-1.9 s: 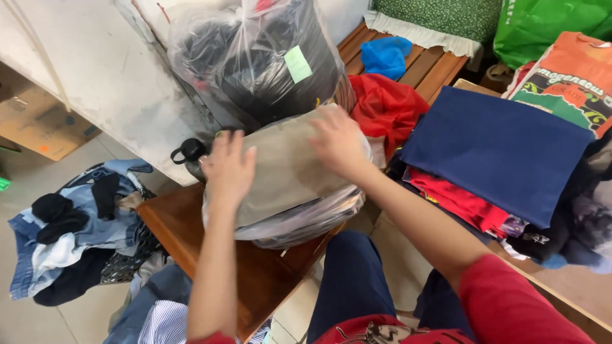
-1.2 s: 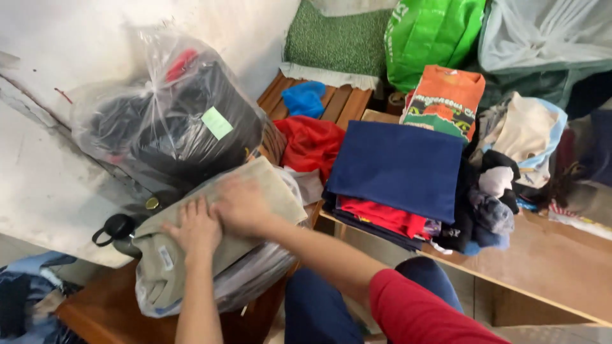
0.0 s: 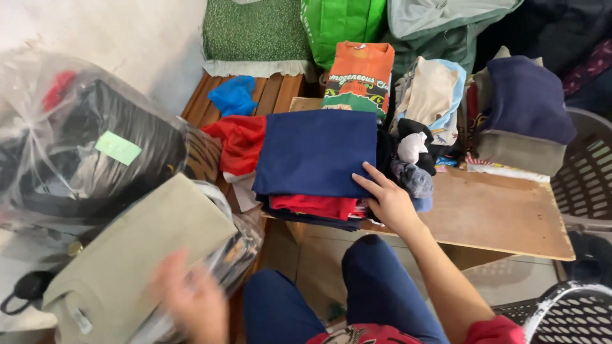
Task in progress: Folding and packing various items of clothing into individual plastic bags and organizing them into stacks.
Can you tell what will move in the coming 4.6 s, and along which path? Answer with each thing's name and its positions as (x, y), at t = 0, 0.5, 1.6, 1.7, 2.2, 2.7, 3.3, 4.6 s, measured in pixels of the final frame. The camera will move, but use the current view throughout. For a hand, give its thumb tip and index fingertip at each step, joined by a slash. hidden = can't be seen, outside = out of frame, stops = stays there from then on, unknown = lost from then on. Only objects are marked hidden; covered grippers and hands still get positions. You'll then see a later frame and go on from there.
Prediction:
folded navy blue shirt: (318, 153) (321, 145) (325, 160) (317, 168) (144, 233) (102, 254) (103, 258) (120, 264)
left hand: (200, 270)/(186, 251) (284, 165)/(291, 178) (279, 163)/(278, 135) (266, 171)/(261, 140) (91, 271)/(53, 241) (73, 289)/(29, 271) (78, 263)/(41, 252) (98, 244)/(80, 254)
right hand: (374, 201)/(355, 178) (367, 176)/(361, 165) (375, 151)/(368, 128) (375, 150)/(368, 124) (227, 182)/(206, 150) (175, 201)/(161, 172) (161, 204)/(145, 184) (186, 204)/(198, 183)

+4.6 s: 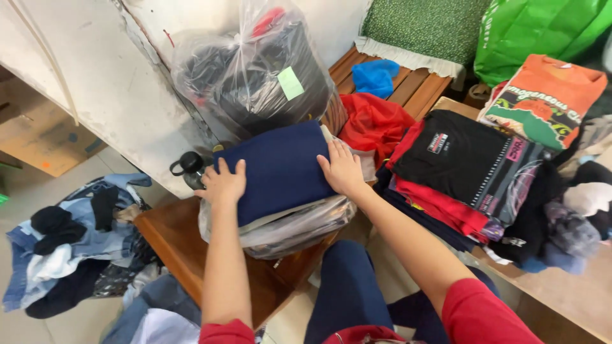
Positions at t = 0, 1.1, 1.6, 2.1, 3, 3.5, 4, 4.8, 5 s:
black T-shirt with gray and pink print: (469, 164) (455, 160) (454, 158) (459, 208) (256, 154) (260, 163) (268, 167) stops
left hand: (240, 159)/(221, 161) (439, 217)/(442, 208) (403, 159)/(418, 166) (418, 204)/(414, 192) (212, 156)/(202, 160) (227, 156)/(206, 138) (273, 154)/(262, 141) (268, 158)/(248, 146) (266, 158)/(247, 145)
right hand: (318, 155)/(330, 142) (520, 185)/(521, 187) (505, 174)/(513, 166) (525, 237)/(522, 206) (307, 147)/(308, 133) (302, 160)/(304, 131) (266, 157)/(276, 139) (276, 155)/(285, 137) (270, 152)/(269, 136)

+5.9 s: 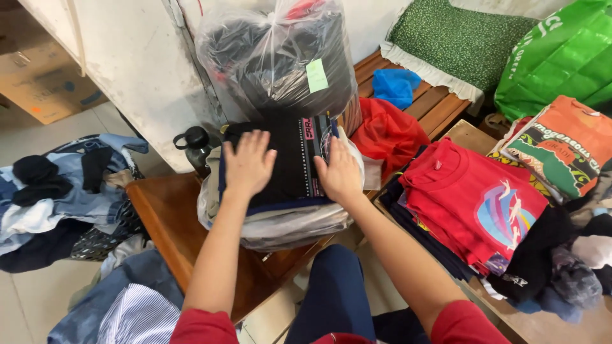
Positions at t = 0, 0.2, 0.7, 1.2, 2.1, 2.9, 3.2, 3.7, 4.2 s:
red T-shirt with blue rainbow print: (473, 201) (473, 201) (473, 201) (473, 201) (485, 182) (548, 196) stops
left hand: (274, 151)/(267, 132) (256, 149)/(251, 134) (234, 188)/(225, 166) (451, 233)/(461, 228) (420, 159)/(406, 150) (363, 238)/(368, 235) (373, 238)/(378, 236) (368, 242)/(373, 239) (389, 249)/(394, 245)
right hand: (315, 157)/(335, 137) (329, 157)/(344, 140) (448, 189)/(455, 172) (516, 225)/(514, 225) (515, 228)/(516, 219) outside outside outside outside

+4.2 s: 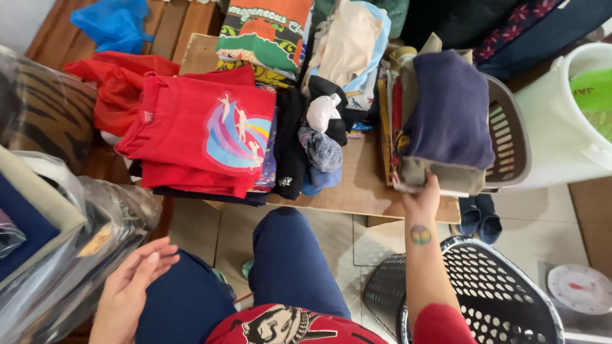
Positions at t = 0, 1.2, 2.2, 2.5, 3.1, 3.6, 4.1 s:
folded dark purple sweatshirt: (449, 110) (467, 180) (471, 183) (455, 106) (220, 112) (210, 126) (210, 126)
olive-brown polo shirt: (443, 176) (376, 142) (415, 198) (415, 198) (415, 198) (415, 198) (408, 158)
red T-shirt with lettering and yellow print: (397, 129) (408, 219) (416, 217) stops
stack of folded yellow, white and pink clothes: (421, 186) (415, 229) (397, 225) stops
left hand: (153, 258)/(168, 244) (406, 189)/(420, 158) (255, 136)/(240, 109) (257, 133)/(244, 107) (220, 139)/(218, 131) (126, 96)/(118, 74) (293, 183)/(301, 169)
right hand: (429, 172)/(424, 166) (496, 194)/(496, 181) (527, 171)/(515, 171) (504, 78)/(494, 54) (266, 103)/(274, 99) (360, 167)/(358, 162) (480, 179)/(490, 168)

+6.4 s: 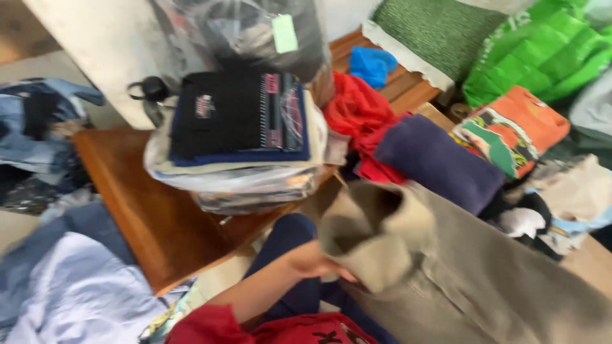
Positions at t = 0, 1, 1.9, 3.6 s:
olive-brown polo shirt: (459, 272) (236, 101) (245, 129) (239, 98)
left hand: (338, 262)/(361, 255) (151, 106)/(152, 104) (222, 86)/(219, 74) unknown
right hand: outside/(513, 309) (294, 93)/(304, 93) (231, 83)/(246, 72) outside

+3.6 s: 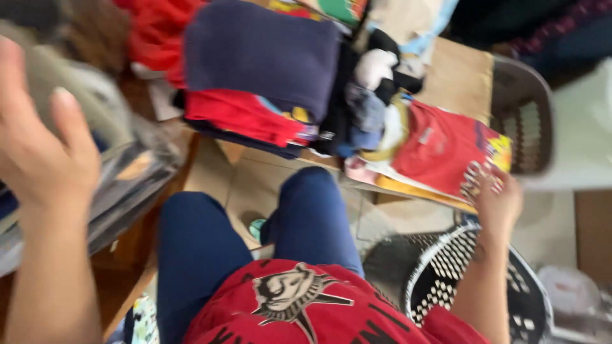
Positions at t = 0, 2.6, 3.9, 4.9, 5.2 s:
red T-shirt with lettering and yellow print: (451, 153) (221, 184) outside outside outside
right hand: (485, 179)/(489, 172) (305, 176)/(290, 150) (26, 115)/outside (126, 98)/(128, 83) (60, 43)/(71, 43)

